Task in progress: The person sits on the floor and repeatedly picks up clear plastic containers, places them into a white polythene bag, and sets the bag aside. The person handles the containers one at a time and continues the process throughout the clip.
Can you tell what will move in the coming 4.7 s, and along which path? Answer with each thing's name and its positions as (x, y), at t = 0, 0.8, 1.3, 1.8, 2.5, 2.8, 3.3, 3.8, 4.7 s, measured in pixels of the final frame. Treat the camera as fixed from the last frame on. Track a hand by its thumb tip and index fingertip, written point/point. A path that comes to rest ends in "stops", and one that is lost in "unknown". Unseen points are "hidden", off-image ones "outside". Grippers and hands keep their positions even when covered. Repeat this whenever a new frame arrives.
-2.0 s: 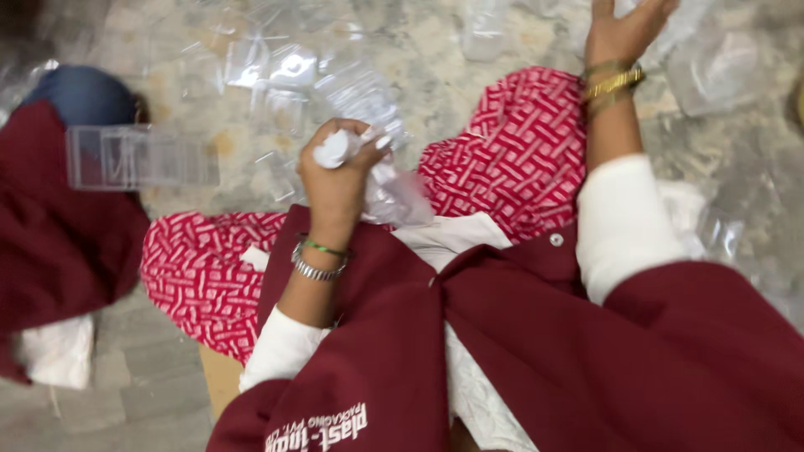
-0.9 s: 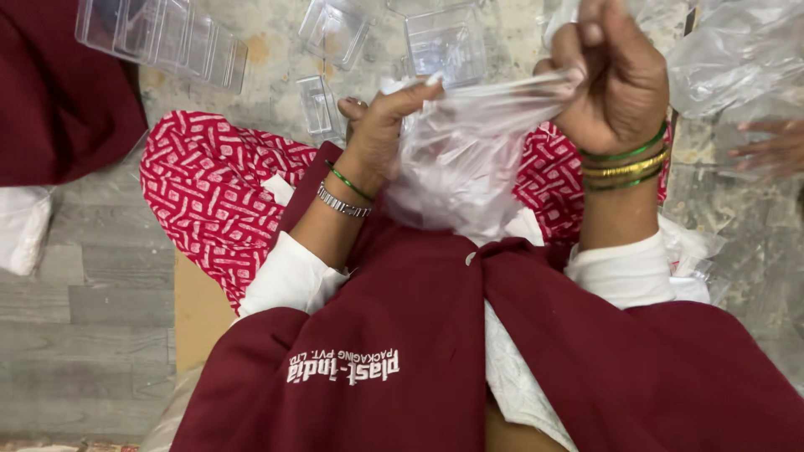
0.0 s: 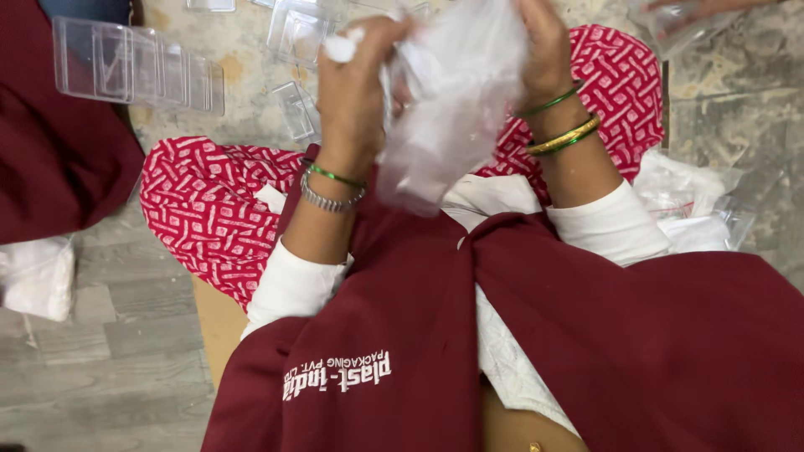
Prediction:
bunch of white polythene bags: (408, 138) (433, 116) (426, 111) (424, 102) (434, 98) (426, 109) (398, 137) (420, 130) (437, 134)
clear container in polythene bag: (462, 75) outside hidden hidden hidden hidden hidden hidden hidden
clear container in polythene bag: hidden hidden hidden (423, 33) (427, 50) (476, 53) (464, 41) hidden hidden
left hand: (396, 35)/(401, 60) (420, 50)/(422, 31) (399, 37)/(387, 39) (381, 26)/(392, 27) (391, 28)/(393, 51) (399, 43)/(409, 50) (382, 76)/(376, 51) (419, 61)/(408, 61) (387, 78)/(408, 93)
right hand: (489, 11)/(478, 25) outside (444, 51)/(443, 39) (447, 24)/(443, 39) (456, 16)/(446, 1) (443, 56)/(442, 31) (529, 30)/(525, 6) (455, 36)/(464, 10) (489, 18)/(482, 28)

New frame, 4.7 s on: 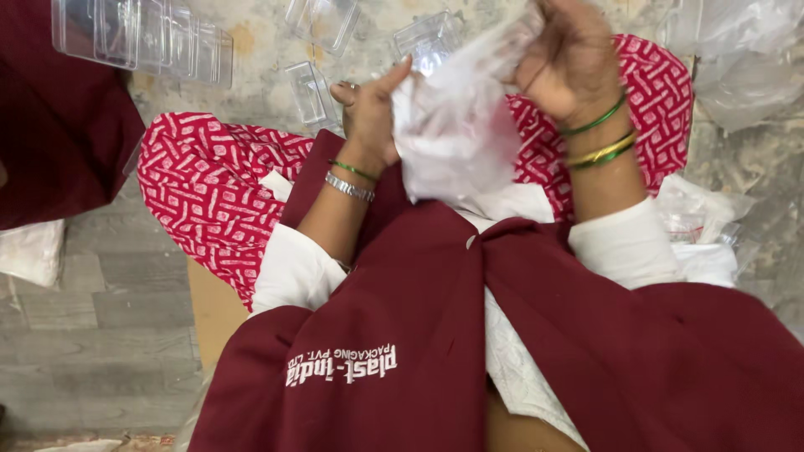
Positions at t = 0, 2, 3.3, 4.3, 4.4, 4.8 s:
bunch of white polythene bags: (452, 132) (294, 129) (484, 123) (422, 93) (425, 97) (447, 120)
stack of clear plastic containers: (142, 38) (154, 43) (534, 24) (472, 49) stops
left hand: (406, 67)/(425, 85) (126, 80)/(163, 51) outside (407, 5)/(399, 15) (416, 12)/(419, 23) (442, 36)/(422, 21)
right hand: (523, 16)/(514, 26) (193, 62)/outside outside unknown

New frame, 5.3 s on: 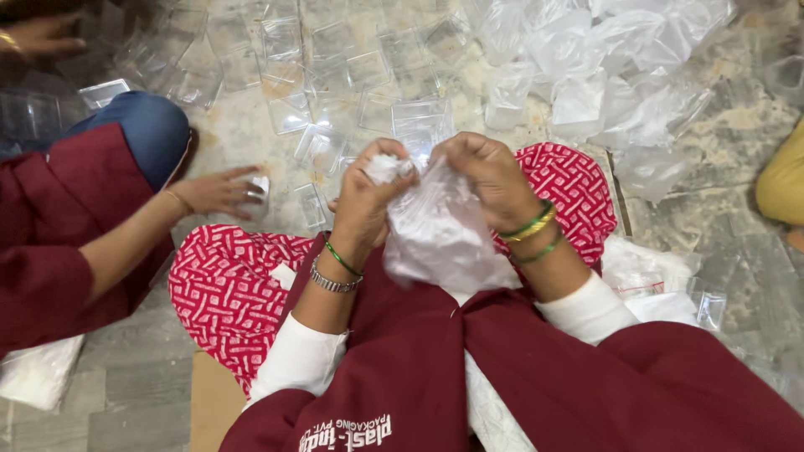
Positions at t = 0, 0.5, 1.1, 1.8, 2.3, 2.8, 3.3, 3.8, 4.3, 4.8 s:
bunch of white polythene bags: (437, 229) (419, 184) (420, 210) (440, 188) (429, 206) (452, 206) (444, 186) (410, 217) (414, 156) (424, 205)
clear container in polythene bag: hidden (427, 135) (493, 191) hidden hidden hidden hidden hidden hidden hidden
clear container in polythene bag: hidden hidden hidden hidden hidden hidden (430, 147) (441, 203) (637, 138) (643, 173)
left hand: (413, 169)/(408, 157) (389, 121)/(388, 127) (423, 131)/(427, 140) (403, 135)/(418, 132) (397, 140)/(401, 140) (405, 137)/(415, 148) (406, 134)/(411, 134) (416, 143)/(415, 138) (420, 159)/(421, 141) (424, 154)/(421, 143)
right hand: (442, 150)/(439, 163) (458, 98)/(454, 89) (469, 170)/(447, 157) (569, 93)/(569, 89) (449, 132)/(451, 144) (474, 124)/(482, 110) (467, 115)/(462, 100) (483, 153)/(451, 156) (653, 136)/(688, 136) (434, 173)/(432, 164)

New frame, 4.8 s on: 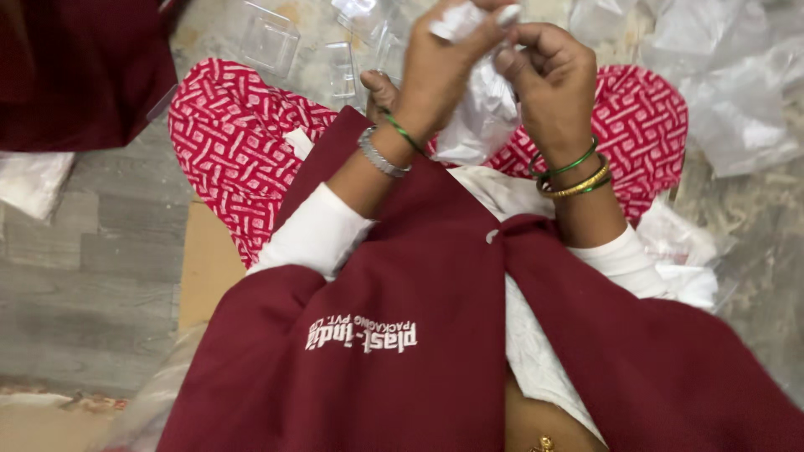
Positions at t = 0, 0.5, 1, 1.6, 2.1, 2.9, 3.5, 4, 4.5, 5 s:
bunch of white polythene bags: (480, 100) (476, 109) (487, 109) (488, 138) (503, 110) (487, 125) (452, 113) (473, 103) (469, 120) (472, 95)
clear container in polythene bag: hidden hidden (495, 16) (495, 16) (514, 36) (540, 65) hidden hidden hidden hidden
left hand: (503, 31)/(503, 15) (483, 49)/(477, 23) (487, 47)/(482, 36) (496, 42)/(492, 51) (476, 38)/(480, 50) (489, 10)/(499, 18) (466, 55)/(467, 46) (491, 45)/(482, 38) (469, 57)/(472, 61) (460, 36)/(444, 44)
right hand: (506, 62)/(506, 49) (524, 50)/(522, 39) (538, 50)/(556, 19) (568, 42)/(548, 50) (558, 21)/outside (582, 26)/outside unknown

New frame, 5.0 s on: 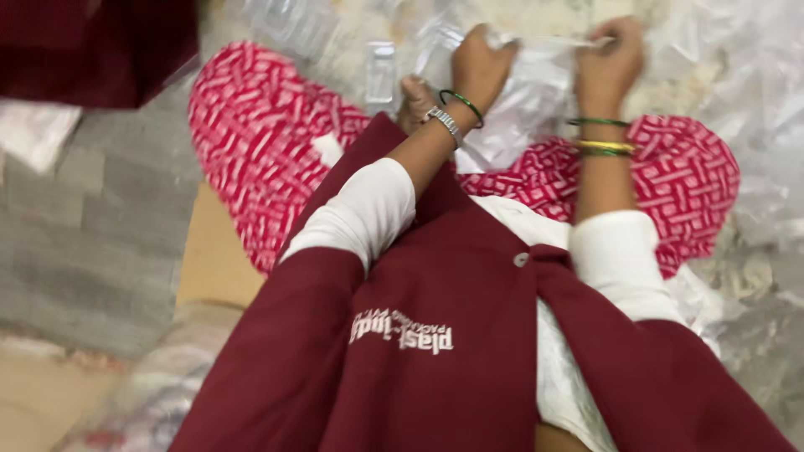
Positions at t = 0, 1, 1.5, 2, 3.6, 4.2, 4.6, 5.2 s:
bunch of white polythene bags: (515, 107) (489, 130) (215, 118) (258, 68) (484, 139) (517, 139) (530, 165) (531, 114)
stack of clear plastic containers: (289, 23) (289, 23) (297, 18) (304, 13) hidden hidden hidden (727, 105)
clear container in polythene bag: (540, 69) (524, 132) hidden hidden hidden hidden hidden hidden
left hand: (517, 41)/(497, 45) (499, 51)/(493, 52) (217, 103)/(204, 114) outside/(281, 15) (546, 18)/outside (539, 30)/(529, 14) (540, 14)/(551, 40) (526, 5)/(524, 22)
right hand: (585, 47)/(596, 37) (572, 116)/(568, 85) unknown

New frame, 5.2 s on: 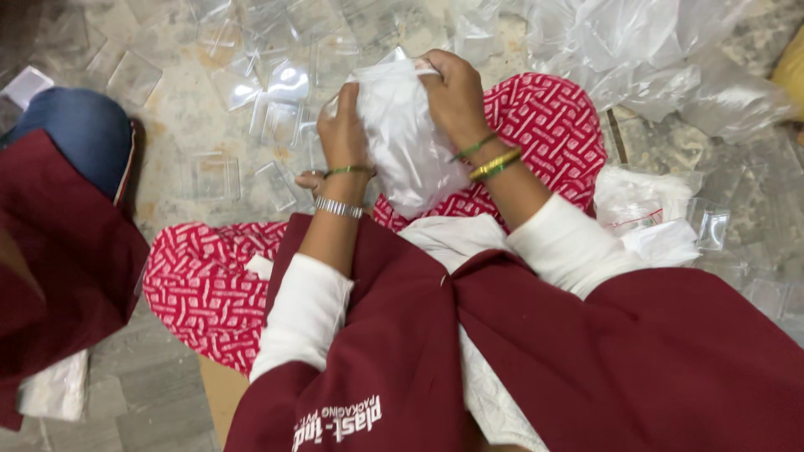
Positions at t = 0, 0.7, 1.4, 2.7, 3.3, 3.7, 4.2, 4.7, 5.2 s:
bunch of white polythene bags: (408, 144) (377, 183) (416, 164) (427, 171) (427, 153) (421, 174) (386, 174) (404, 161) (412, 171)
clear container in polythene bag: (400, 107) (405, 197) hidden hidden hidden hidden hidden hidden hidden
clear container in polythene bag: hidden hidden hidden hidden (423, 110) (441, 109) (457, 81) hidden hidden
left hand: (351, 86)/(361, 95) (384, 109)/(376, 118) (413, 108)/(401, 74) (391, 106)/(407, 114) (386, 87)/(381, 105) (396, 96)/(403, 108) (370, 116)/(362, 113) (398, 121)/(396, 101) (375, 121)/(373, 119)
right hand: (424, 69)/(427, 73) (405, 171)/(383, 140) unknown

